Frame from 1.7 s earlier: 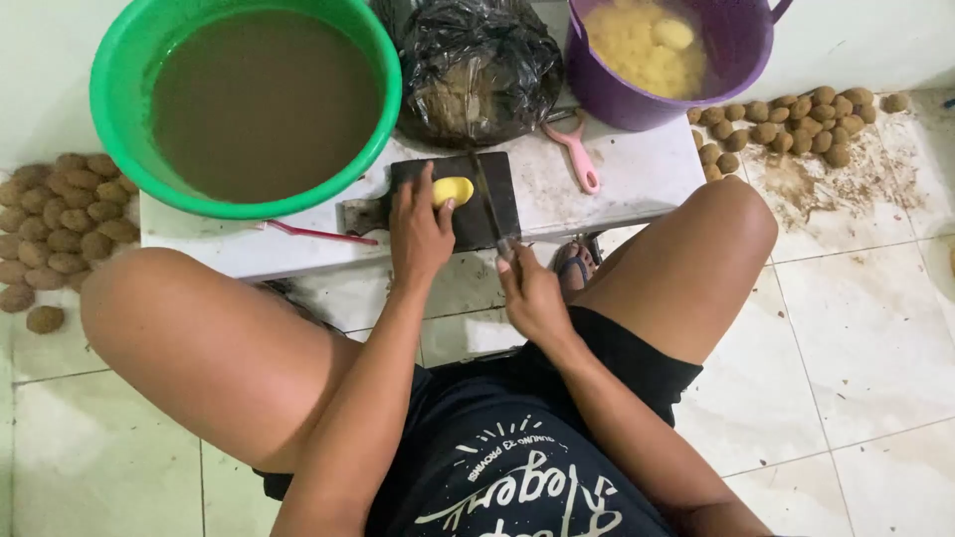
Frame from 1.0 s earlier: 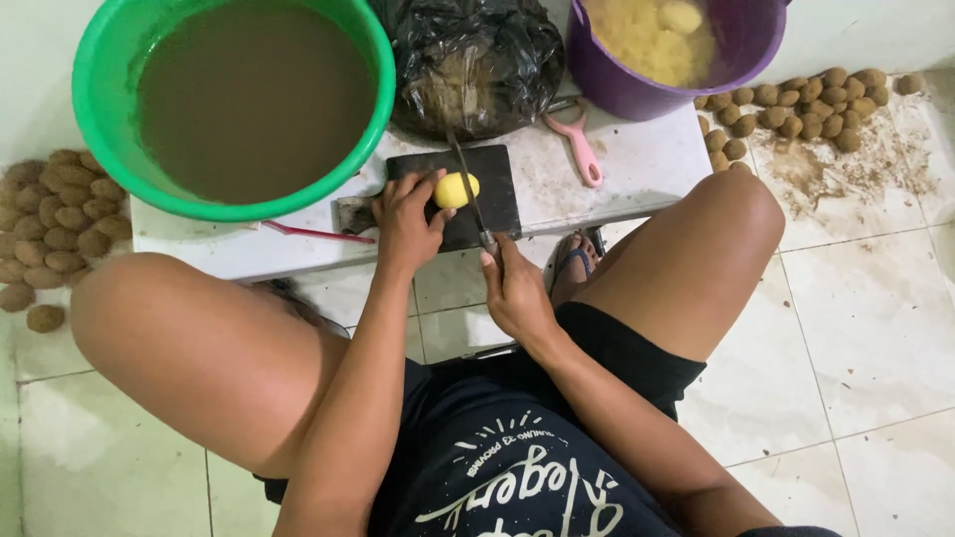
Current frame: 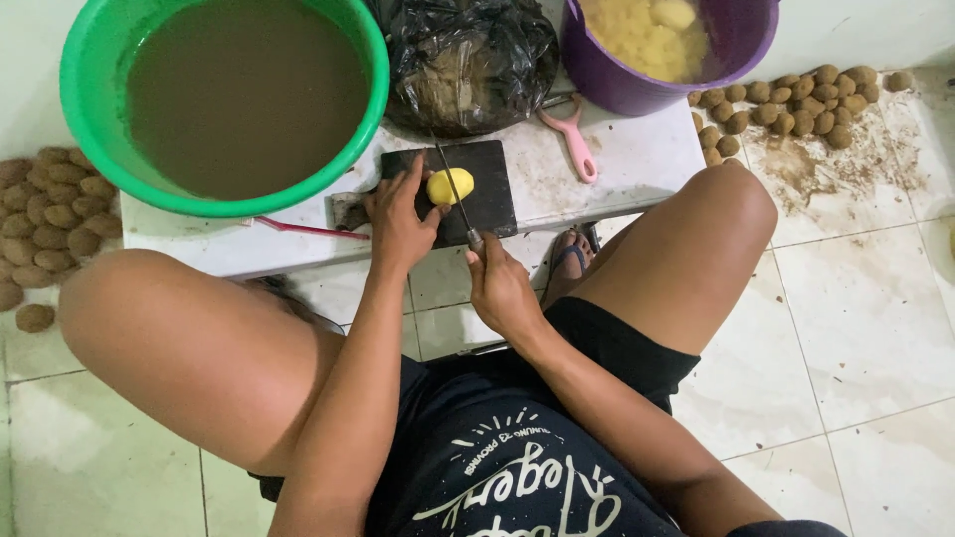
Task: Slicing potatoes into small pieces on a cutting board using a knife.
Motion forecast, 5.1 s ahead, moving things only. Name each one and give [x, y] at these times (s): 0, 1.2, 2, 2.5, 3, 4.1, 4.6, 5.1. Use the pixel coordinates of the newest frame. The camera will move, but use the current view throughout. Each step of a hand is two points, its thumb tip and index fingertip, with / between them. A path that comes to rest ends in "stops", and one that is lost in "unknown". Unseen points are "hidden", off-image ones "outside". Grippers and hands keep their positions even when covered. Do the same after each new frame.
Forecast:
left hand: [443, 212]/[421, 156] [425, 196]/[450, 139] [429, 193]/[455, 151] [432, 194]/[455, 160] [436, 196]/[459, 165] [449, 206]/[437, 174] [451, 226]/[437, 177] [437, 208]/[430, 169]
right hand: [473, 252]/[480, 235] [472, 262]/[485, 254] [478, 265]/[491, 258] [477, 264]/[493, 268] [480, 262]/[494, 274] [481, 258]/[495, 268] [481, 258]/[495, 269] [497, 245]/[484, 259]

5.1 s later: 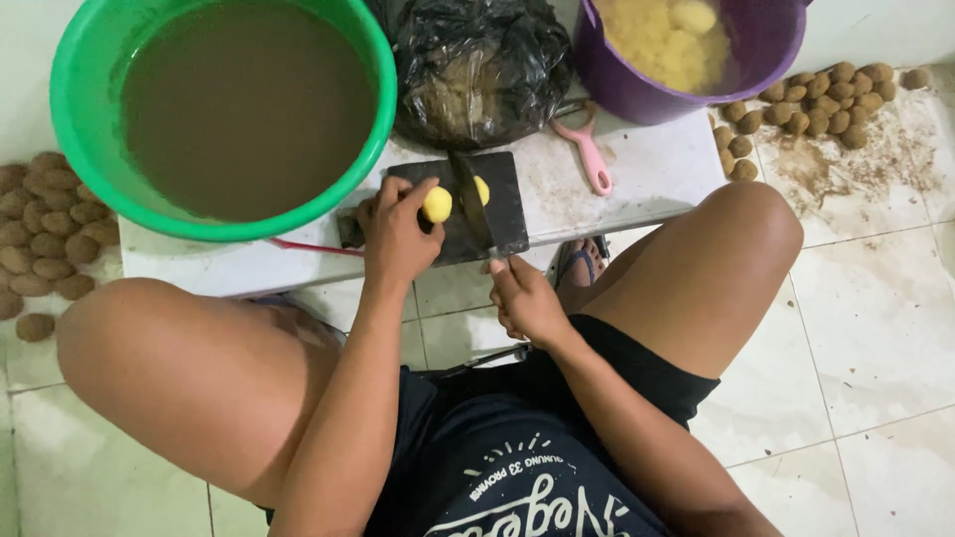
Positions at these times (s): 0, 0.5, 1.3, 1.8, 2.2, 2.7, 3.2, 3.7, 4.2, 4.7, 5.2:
kitchen knife: [485, 234] [482, 243] [492, 232] [495, 234] [489, 235] [534, 213] [541, 211] [531, 213] [506, 220] [471, 237] [471, 240]
peeled yellow potato piece: [437, 204] [436, 203] [463, 191] [466, 193] [458, 195] [443, 212] [438, 210] [434, 208] [431, 206] [437, 204] [442, 211]
left hand: [440, 222]/[432, 182] [445, 227]/[434, 184] [469, 209]/[463, 181] [473, 214]/[468, 187] [470, 211]/[460, 207] [477, 214]/[467, 205] [485, 207]/[471, 177] [476, 206]/[469, 170] [442, 224]/[416, 184] [437, 219]/[433, 191] [438, 229]/[430, 202]
right hand: [502, 262]/[489, 275] [509, 261]/[478, 278] [524, 251]/[487, 269] [527, 255]/[489, 269] [523, 257]/[482, 271] [566, 235]/[518, 248] [548, 239]/[526, 246] [535, 247]/[519, 252] [515, 257]/[510, 276] [483, 277]/[488, 257] [480, 279]/[487, 248]

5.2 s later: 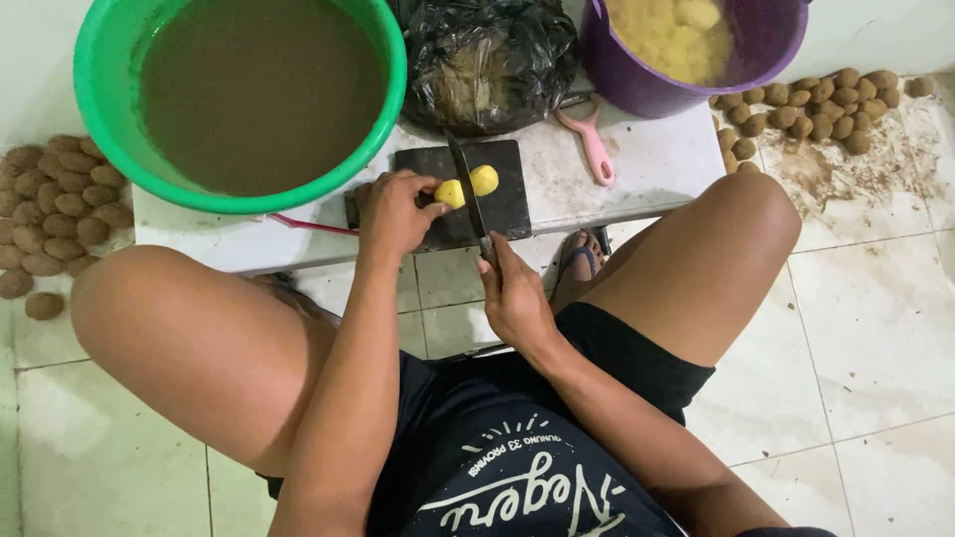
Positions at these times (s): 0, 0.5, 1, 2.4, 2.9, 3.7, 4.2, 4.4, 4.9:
left hand: [445, 211]/[438, 185] [445, 210]/[436, 184] [443, 208]/[437, 180] [423, 190]/[453, 154] [420, 195]/[445, 168] [448, 211]/[445, 159] [445, 210]/[439, 180] stops
right hand: [486, 259]/[493, 230] [478, 261]/[486, 230] [476, 262]/[484, 232] [469, 265]/[484, 236] [467, 267]/[487, 243] [472, 261]/[485, 238] [478, 260]/[488, 239] stops

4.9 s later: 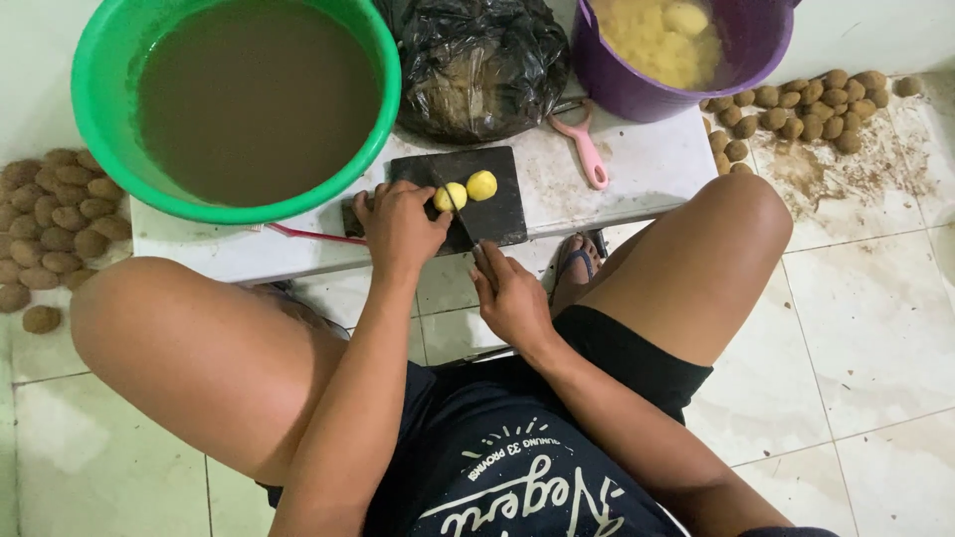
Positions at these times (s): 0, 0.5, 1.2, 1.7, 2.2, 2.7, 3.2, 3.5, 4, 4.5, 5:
kitchen knife: [469, 234] [472, 240] [476, 231] [495, 207] [493, 211] [482, 222] [474, 222] [473, 222] [474, 220] [477, 228] [473, 232]
left hand: [444, 212]/[431, 192] [459, 204]/[451, 184] [434, 177]/[415, 142] [439, 208]/[424, 183] [472, 199]/[439, 172] [445, 203]/[440, 169] [451, 206]/[432, 176] [450, 201]/[436, 171] [444, 204]/[434, 170] stops
right hand: [478, 270]/[484, 241] [478, 271]/[487, 236] [488, 271]/[494, 238] [505, 255]/[510, 227] [501, 254]/[507, 228] [492, 260]/[499, 236] [479, 269]/[490, 233] [482, 269]/[491, 231] [483, 262]/[492, 229] [490, 275]/[496, 239] [479, 278]/[487, 243]

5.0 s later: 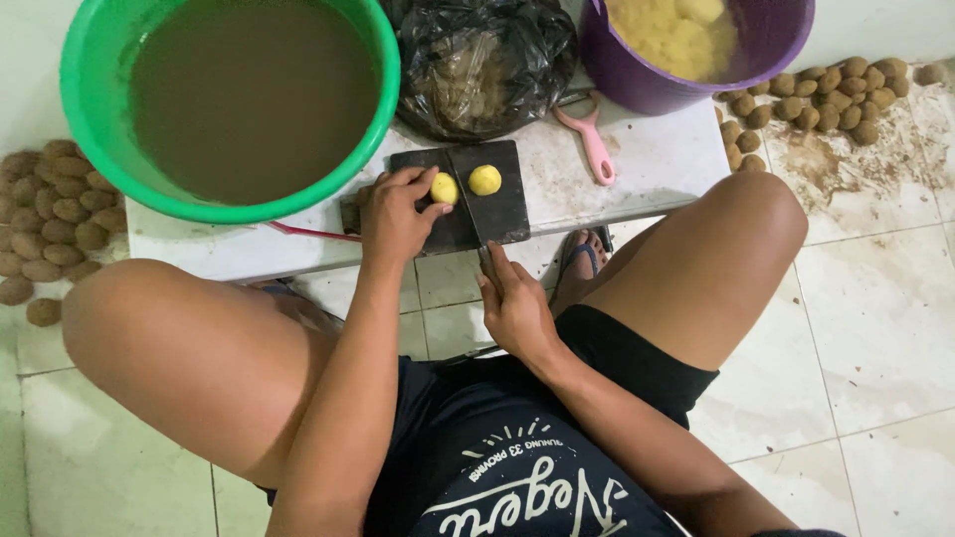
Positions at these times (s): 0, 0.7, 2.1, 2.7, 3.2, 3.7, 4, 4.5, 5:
kitchen knife: [476, 230] [469, 230] [463, 230] [466, 232] [463, 232] [466, 233] [469, 232] [465, 229] [484, 209]
left hand: [449, 208]/[437, 170] [412, 202]/[413, 152] [414, 193]/[435, 143] [420, 193]/[441, 148] [422, 197]/[442, 157] [423, 195]/[445, 163] [427, 198]/[451, 165] [448, 216]/[437, 174] [458, 214]/[445, 163]
right hand: [482, 276]/[490, 241] [478, 274]/[484, 237] [467, 272]/[476, 233] [469, 274]/[478, 235] [470, 276]/[479, 239] [468, 276]/[483, 243] [467, 271]/[480, 241] [468, 270]/[480, 236] [488, 260]/[499, 222]

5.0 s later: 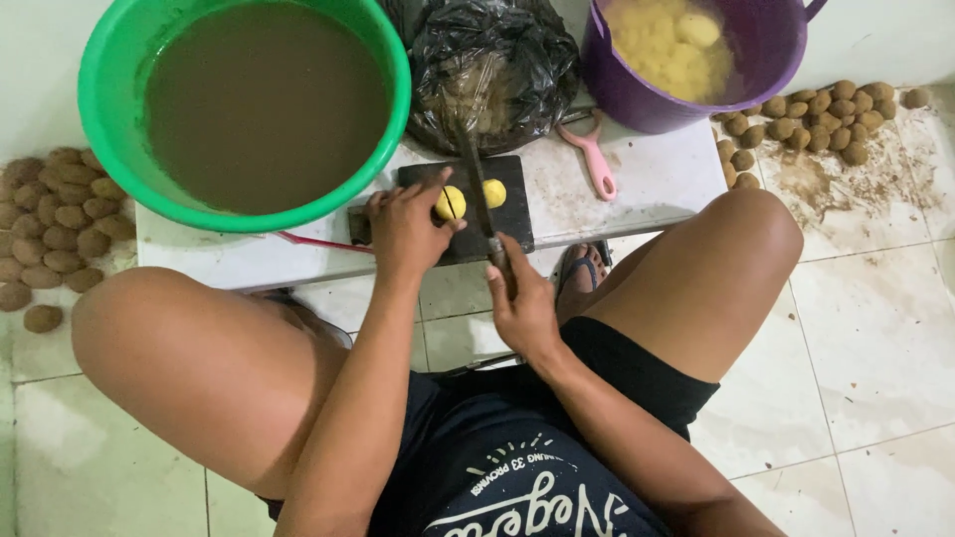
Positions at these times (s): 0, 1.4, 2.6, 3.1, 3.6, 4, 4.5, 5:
kitchen knife: [486, 221] [522, 214] [489, 242] [488, 246] [488, 248] [487, 247] [486, 241] [507, 230]
peeled yellow potato piece: [449, 203] [416, 169] stops
peeled yellow potato piece: [492, 194] [484, 199] [476, 211] stops
left hand: [459, 225]/[447, 174] [490, 214]/[479, 184] [438, 201]/[457, 163] [445, 209]/[474, 173] [448, 215]/[475, 183] [452, 215]/[471, 190] [456, 219]/[455, 191] [497, 218]/[463, 192]
right hand: [490, 271]/[500, 234] [526, 262]/[536, 232] [496, 282]/[504, 246] [489, 291]/[500, 254] [488, 295]/[501, 259] [488, 290]/[503, 256] [494, 285]/[503, 253] [511, 278]/[522, 245]

